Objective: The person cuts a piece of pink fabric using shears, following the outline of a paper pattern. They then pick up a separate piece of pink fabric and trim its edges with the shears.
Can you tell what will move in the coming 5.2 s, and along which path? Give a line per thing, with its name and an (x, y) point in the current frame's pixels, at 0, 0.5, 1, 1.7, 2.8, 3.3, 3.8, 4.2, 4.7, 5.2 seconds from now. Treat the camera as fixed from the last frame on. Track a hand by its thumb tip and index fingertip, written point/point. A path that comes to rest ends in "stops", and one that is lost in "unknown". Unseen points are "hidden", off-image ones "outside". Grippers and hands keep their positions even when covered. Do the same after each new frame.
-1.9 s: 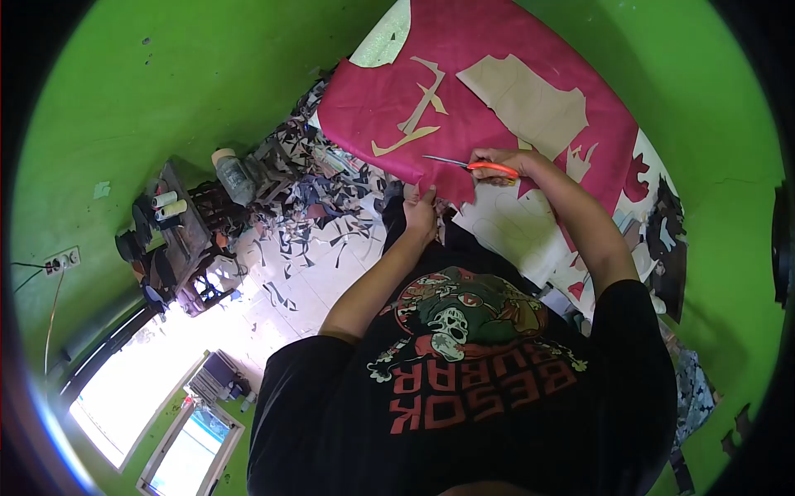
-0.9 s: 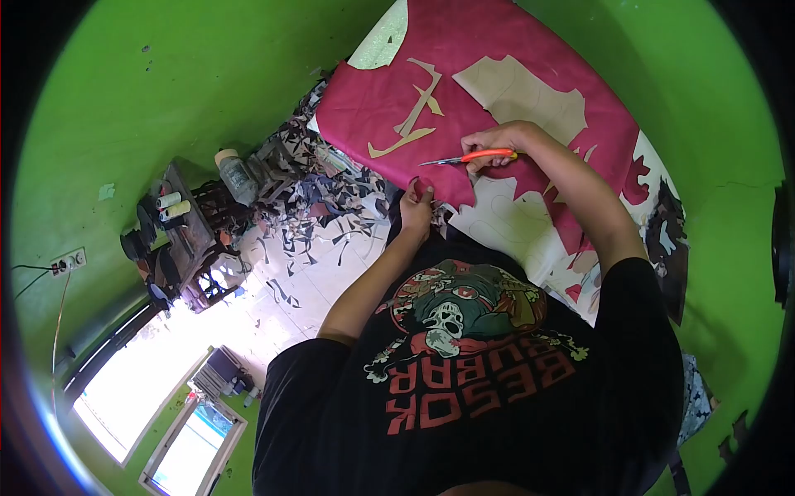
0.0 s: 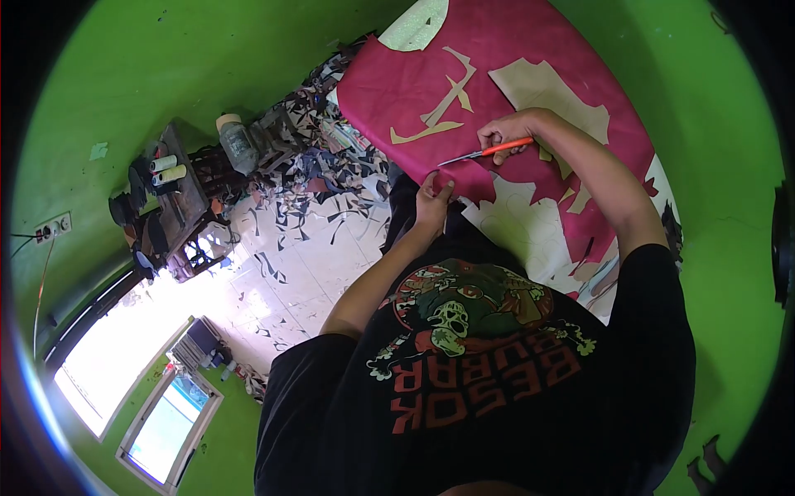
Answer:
orange and yellow handled shears: (482, 153) (476, 155) (469, 154) (467, 154) (465, 153) (472, 144) (466, 149) (458, 151) (494, 173) (520, 234)
small pink fabric piece: (466, 182) (467, 185) (465, 185) (467, 186) (468, 182) (462, 184) (462, 186) (458, 198) (422, 179) (450, 189)
left hand: (453, 183)/(444, 171) (455, 188)/(445, 172) (455, 187)/(436, 170) (456, 191)/(437, 168) (452, 181)/(436, 163) (453, 183)/(438, 162) (451, 185)/(435, 171) (450, 196)/(436, 175) (427, 167)/(413, 153) (440, 198)/(424, 181)
right hand: (495, 165)/(491, 153) (490, 161)/(486, 155) (480, 160)/(475, 155) (476, 157)/(475, 156) (472, 150)/(474, 153) (476, 141)/(481, 143) (479, 150)/(475, 151) (474, 157)/(467, 154) (503, 195)/(493, 178) (519, 253)/(516, 240)

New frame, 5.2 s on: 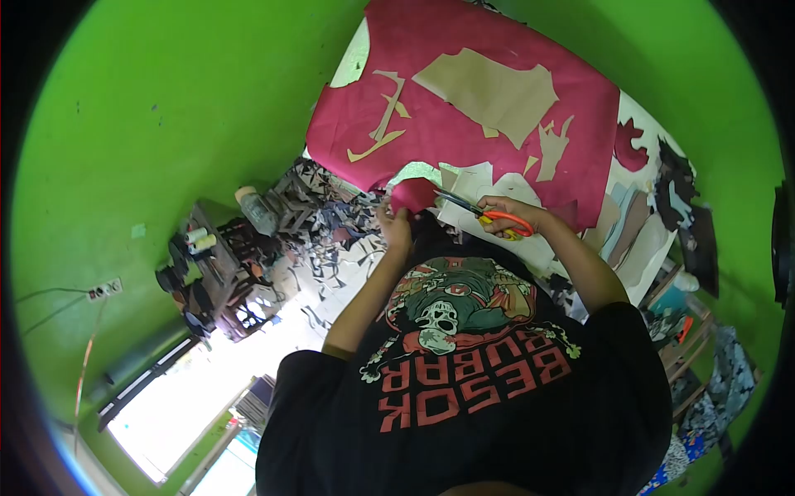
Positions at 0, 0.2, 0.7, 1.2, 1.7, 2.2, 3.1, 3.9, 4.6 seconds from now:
orange and yellow handled shears: (481, 212) (487, 202) (500, 205) (517, 225) (575, 239) (573, 247) (575, 276) (555, 245) (599, 246)
small pink fabric piece: (414, 195) (444, 181) (456, 145) (513, 128) (573, 202) (559, 205) (573, 239) (544, 219) (564, 226)
left hand: (405, 204)/(390, 195) (433, 192)/(429, 181) (448, 156)/(464, 138) (492, 115)/(515, 123) (567, 214)/(572, 198) (565, 208)/(566, 201) (597, 230)/(601, 224) (569, 210)/(568, 203) (577, 213)/(587, 197)
right hand: (484, 231)/(480, 220) (482, 223)/(476, 216) (487, 212)/(489, 207) (495, 229)/(505, 218) (552, 247)/(565, 229) (569, 258)/(561, 238) (554, 288)/(571, 270) (538, 265)/(545, 246) (575, 248)/(590, 234)

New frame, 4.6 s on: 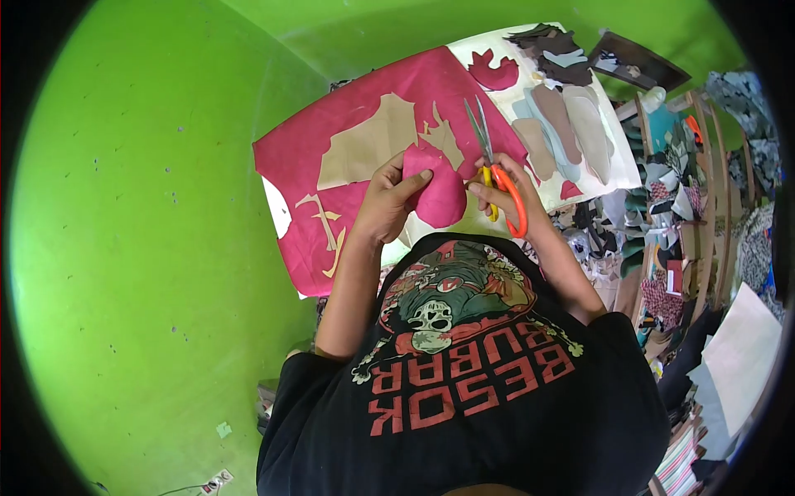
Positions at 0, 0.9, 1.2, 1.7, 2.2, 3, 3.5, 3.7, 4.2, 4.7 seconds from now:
orange and yellow handled shears: (492, 165) (520, 172) (525, 179) (496, 191) (487, 222) (492, 222) (497, 229) (495, 230) (500, 231) (494, 223)
small pink fabric piece: (436, 185) (436, 171) (437, 180) (411, 182) (404, 177) (421, 175) (431, 181) (426, 182) (432, 183) (435, 175)
left hand: (429, 168)/(432, 150) (448, 180)/(447, 156) (447, 189)/(451, 171) (453, 195)/(429, 160) (445, 182)/(413, 147) (458, 188)/(436, 151) (471, 196)/(459, 181) (466, 199)/(455, 184) (470, 205)/(459, 193) (472, 205)/(462, 190)
right hand: (471, 188)/(479, 166) (489, 202)/(498, 170) (492, 210)/(503, 176) (468, 217)/(478, 187) (473, 260)/(483, 221) (489, 251)/(484, 228) (494, 260)/(488, 232) (497, 248)/(487, 239) (498, 265)/(493, 234) (494, 248)/(487, 231)

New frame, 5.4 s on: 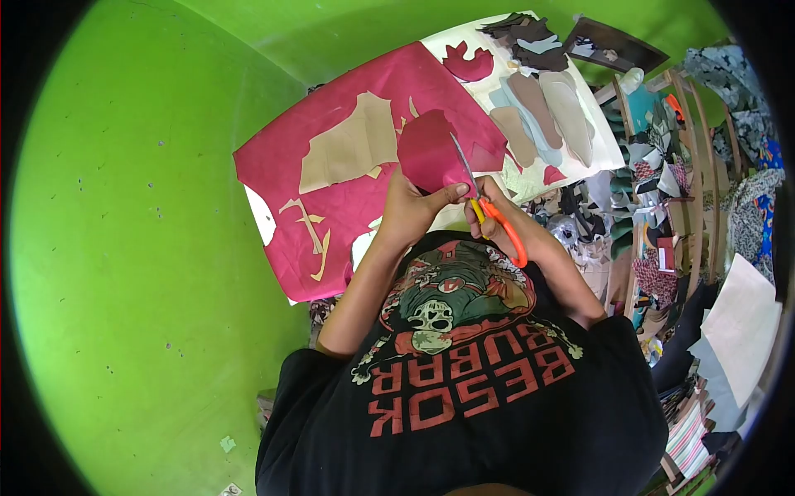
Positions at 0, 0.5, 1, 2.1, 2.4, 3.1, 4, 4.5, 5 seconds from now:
orange and yellow handled shears: (478, 198) (481, 194) (480, 197) (488, 167) (485, 146) (459, 135) (409, 190) (419, 203) (396, 205)
small pink fabric piece: (430, 154) (431, 152) (422, 154) (409, 163) (415, 165) (388, 180) (334, 181) (360, 185) (335, 191)
left hand: (467, 186)/(455, 169) (460, 174)/(462, 177) (451, 170)/(455, 172) (420, 176)/(437, 157) (427, 178)/(428, 152) (389, 188)/(387, 178) (339, 188)/(338, 182) (381, 182)/(370, 178) (359, 190)/(362, 195)
right hand: (473, 229)/(471, 200) (472, 224)/(470, 187) (478, 219)/(468, 207) (461, 195)/(469, 166) (462, 174)/(465, 149) (435, 162)/(439, 137) (397, 214)/(408, 188) (412, 231)/(419, 196) (388, 234)/(393, 204)

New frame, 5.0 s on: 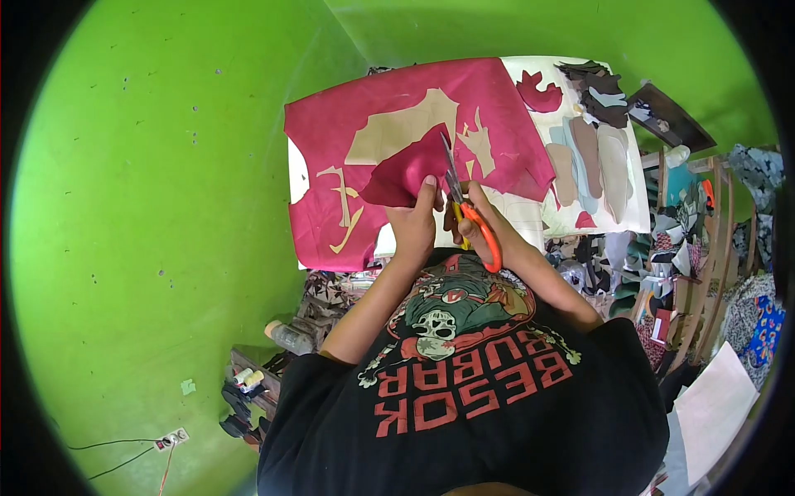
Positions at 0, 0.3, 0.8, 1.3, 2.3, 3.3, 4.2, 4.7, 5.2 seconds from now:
orange and yellow handled shears: (461, 202) (459, 198) (457, 203) (450, 194) (442, 184) (439, 193) stops
left hand: (431, 177)/(431, 182) (429, 181)/(436, 192) (429, 180)/(435, 190) (427, 166)/(426, 176) (422, 155)/(425, 172) (418, 165)/(413, 168) (421, 169)/(419, 178) (422, 172)/(418, 178) (420, 165)/(419, 183)
right hand: (449, 226)/(455, 200) (452, 224)/(450, 195) (443, 230)/(455, 203) (453, 220)/(447, 192) (442, 205)/(439, 188) (429, 222)/(440, 188) (435, 217)/(440, 195) stops

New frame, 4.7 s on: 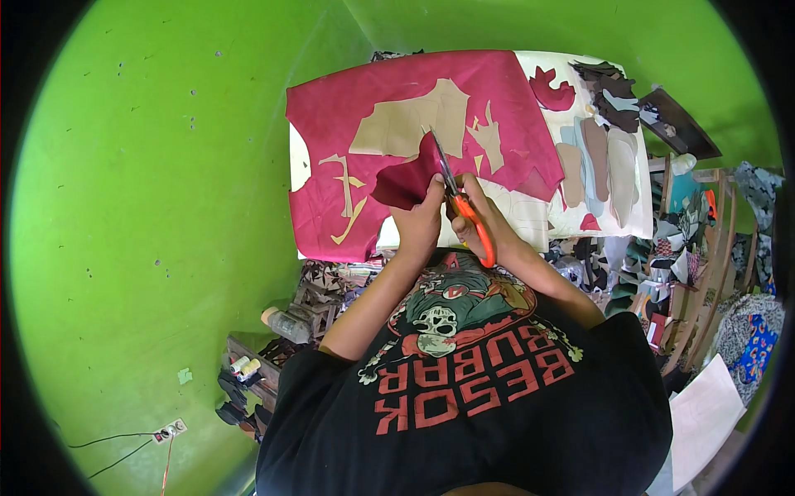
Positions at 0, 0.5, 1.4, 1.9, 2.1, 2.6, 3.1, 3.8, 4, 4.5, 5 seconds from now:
orange and yellow handled shears: (455, 195) (454, 197) (451, 201) (453, 201) (452, 201) (452, 202) (456, 193) (512, 167) (534, 155) (517, 147) (469, 155)
small pink fabric piece: (410, 177) (412, 179) (410, 190) (407, 186) (401, 189) (410, 190) (411, 194) (452, 192) (470, 178) (437, 152) (416, 147)
left hand: (438, 173)/(433, 178) (438, 167)/(434, 185) (430, 178)/(428, 185) (430, 180)/(428, 187) (426, 176)/(424, 185) (435, 178)/(430, 184) (440, 185)/(436, 191) (475, 186)/(478, 183) (462, 174)/(471, 171) (450, 158)/(450, 182) (408, 141)/(421, 127)
right hand: (448, 226)/(452, 194) (453, 229)/(450, 193) (446, 237)/(451, 200) (435, 234)/(453, 197) (433, 235)/(456, 196) (435, 231)/(455, 200) (437, 216)/(457, 194) (490, 198)/(498, 167) (508, 180)/(517, 154) (484, 168)/(502, 142) (435, 173)/(457, 157)

